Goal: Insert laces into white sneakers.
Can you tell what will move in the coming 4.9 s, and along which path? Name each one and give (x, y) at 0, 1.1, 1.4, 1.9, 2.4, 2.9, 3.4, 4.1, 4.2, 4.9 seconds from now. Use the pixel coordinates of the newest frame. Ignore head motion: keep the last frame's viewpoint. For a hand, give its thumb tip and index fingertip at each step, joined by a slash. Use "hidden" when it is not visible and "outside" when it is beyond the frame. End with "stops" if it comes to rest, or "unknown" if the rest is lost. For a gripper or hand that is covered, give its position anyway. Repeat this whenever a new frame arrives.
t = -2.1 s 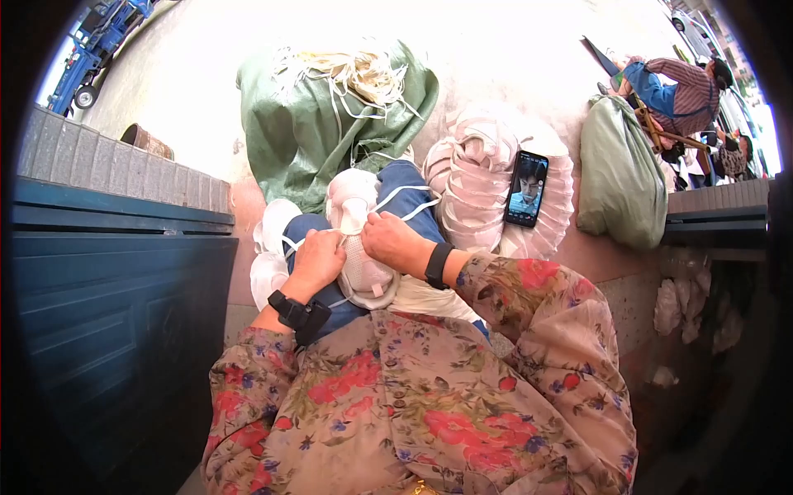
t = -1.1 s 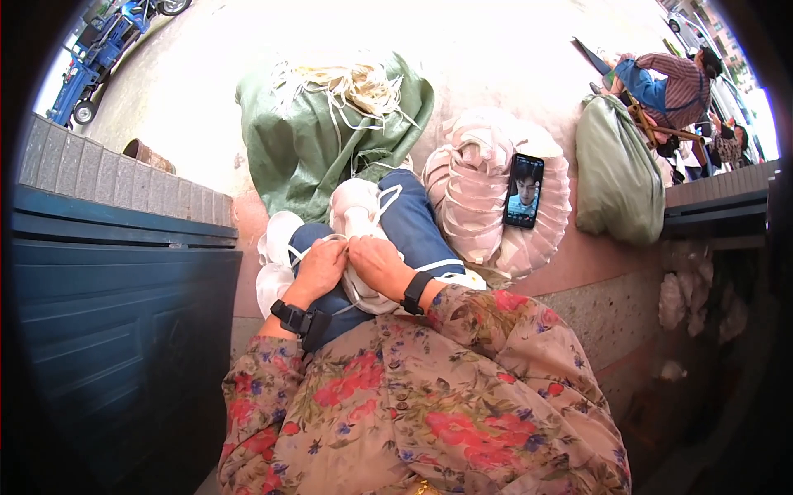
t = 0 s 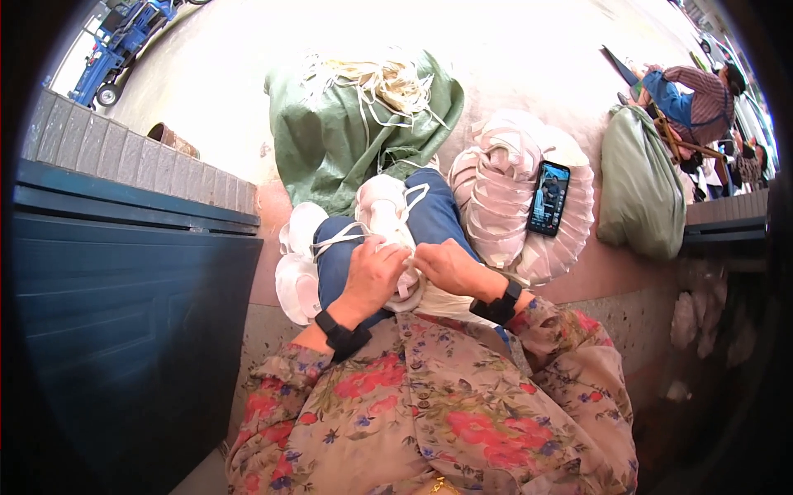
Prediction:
white shoelace: (410, 205) (407, 229) (410, 212) (511, 151) (547, 151) (547, 147) (540, 137) (473, 228) (461, 231) (432, 232)
left hand: (400, 263)/(404, 251) (369, 227)/(371, 221) (370, 227)/(368, 227) (391, 208)/(396, 194) (400, 217)/(401, 207) (404, 220)/(408, 207) (395, 218)/(410, 200) (369, 229)/(365, 234) (368, 231)/(365, 235) (375, 231)/(370, 233)
right hand: (416, 264)/(425, 264) (408, 221)/(398, 225) (449, 123)/(427, 136) (678, 22)/outside (716, 68)/(677, 39) (702, 63)/(661, 41) (690, 62)/(645, 44) (632, 51)/(591, 50) (535, 129)/(519, 140) (420, 294)/(416, 291)

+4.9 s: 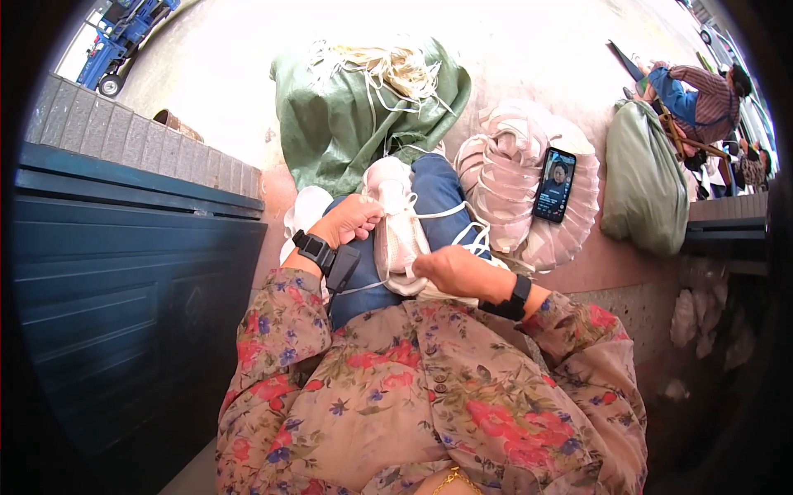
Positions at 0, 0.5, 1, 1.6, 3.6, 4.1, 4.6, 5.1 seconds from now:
white shoelace: (441, 214) (443, 213) (439, 134) (456, 94) (451, 104) (443, 98) (420, 202) (411, 209)
left hand: (383, 212)/(378, 214) (397, 200)/(384, 207) (398, 198)/(383, 202) (384, 218)/(381, 220) (453, 173)/(445, 130) (450, 135)/(434, 116) (116, 213)/(123, 214) (311, 225)/(316, 225)
right hand: (427, 275)/(424, 273) (402, 297)/(403, 292) (433, 42)/(426, 58) outside unknown

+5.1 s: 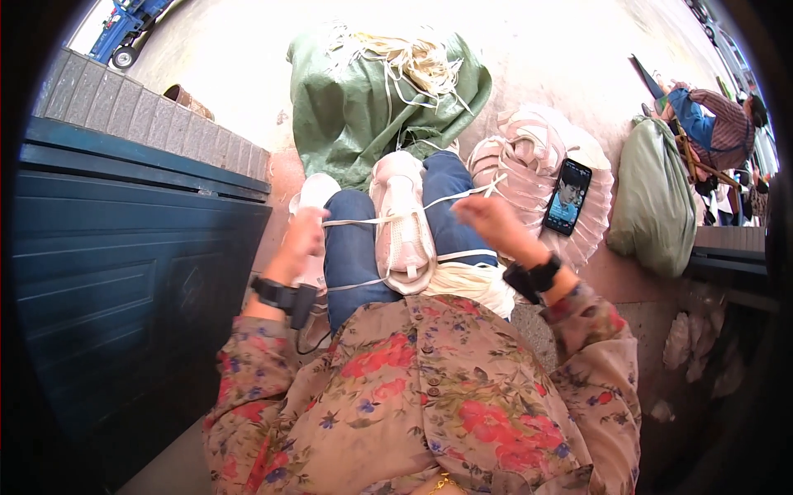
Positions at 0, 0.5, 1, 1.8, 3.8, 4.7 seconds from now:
white shoelace: (421, 208) (407, 214) (408, 212) (418, 203) (465, 202) (404, 214)
left hand: (317, 215)/(323, 215) (376, 229)/(378, 228) (377, 227)/(374, 228) (382, 242)/(377, 231) (384, 204)/(388, 194) (383, 222)/(385, 213)
right hand: (464, 211)/(458, 208) (432, 217)/(431, 218) (428, 218)/(427, 216) (420, 226)/(424, 223) (648, 149)/(652, 162) (426, 233)/(434, 233)

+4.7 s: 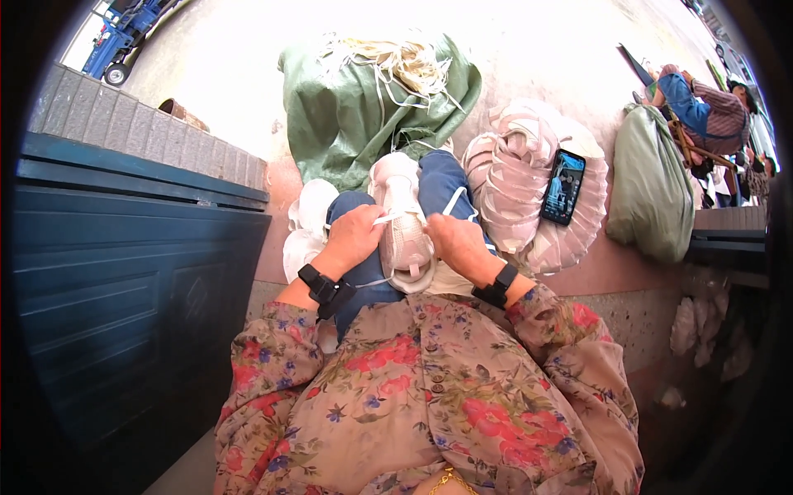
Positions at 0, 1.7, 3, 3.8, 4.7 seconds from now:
white shoelace: (403, 214) (461, 183) (420, 210) (418, 213) (427, 205)
left hand: (382, 224)/(384, 214) (344, 193)/(348, 193) (379, 236)/(379, 233) (381, 232)/(380, 232) (388, 236)/(384, 239)

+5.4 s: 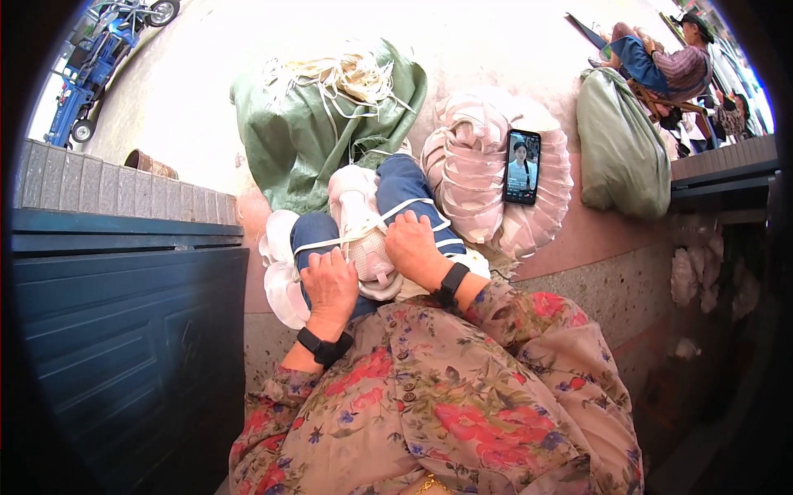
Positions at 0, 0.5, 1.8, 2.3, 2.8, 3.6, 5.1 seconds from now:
white shoelace: (378, 222) (376, 225) (402, 201) (464, 196) (397, 221) (405, 216) (457, 239)
left hand: (352, 267)/(339, 254) (352, 263)/(349, 253) (383, 201)/(379, 184) (346, 215)/(345, 208) (344, 242)/(346, 223) (348, 238)/(339, 252) (360, 243)/(365, 241)
right hand: (393, 243)/(397, 238) (393, 237)/(392, 232) (444, 175)/(432, 167) (743, 103)/(716, 71) (417, 228)/(419, 235) (360, 253)/(353, 250) (661, 228)/(658, 231)

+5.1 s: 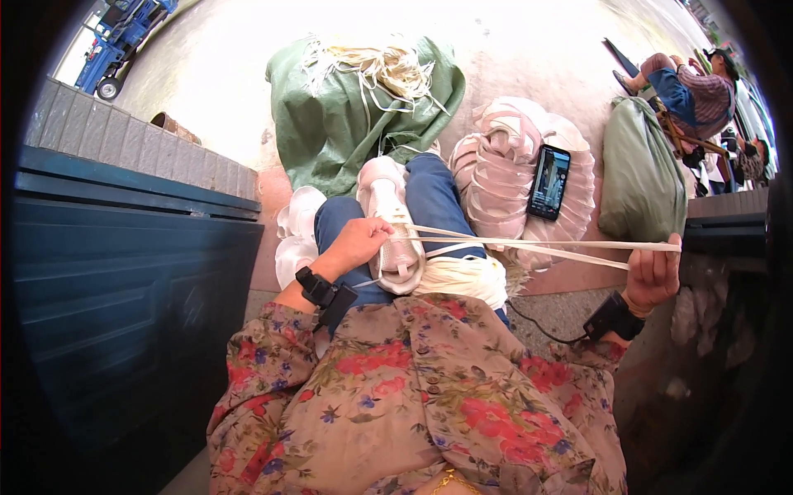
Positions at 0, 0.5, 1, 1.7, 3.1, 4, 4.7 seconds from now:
white shoelace: (483, 241) (502, 243) (458, 232) (415, 229) (412, 225) (432, 222) (425, 225)
left hand: (383, 233)/(388, 232) (386, 240)/(384, 239) (361, 196)/(361, 214) (346, 216)/(350, 210) (387, 239)/(383, 241) (394, 236)/(394, 240) (404, 229)/(401, 224)
right hand: (676, 257)/(672, 259) (670, 266)/(665, 263) (595, 215)/(589, 200) (458, 237)/(454, 242) (415, 242)/(415, 243) (403, 237)/(406, 240) (438, 211)/(440, 214)

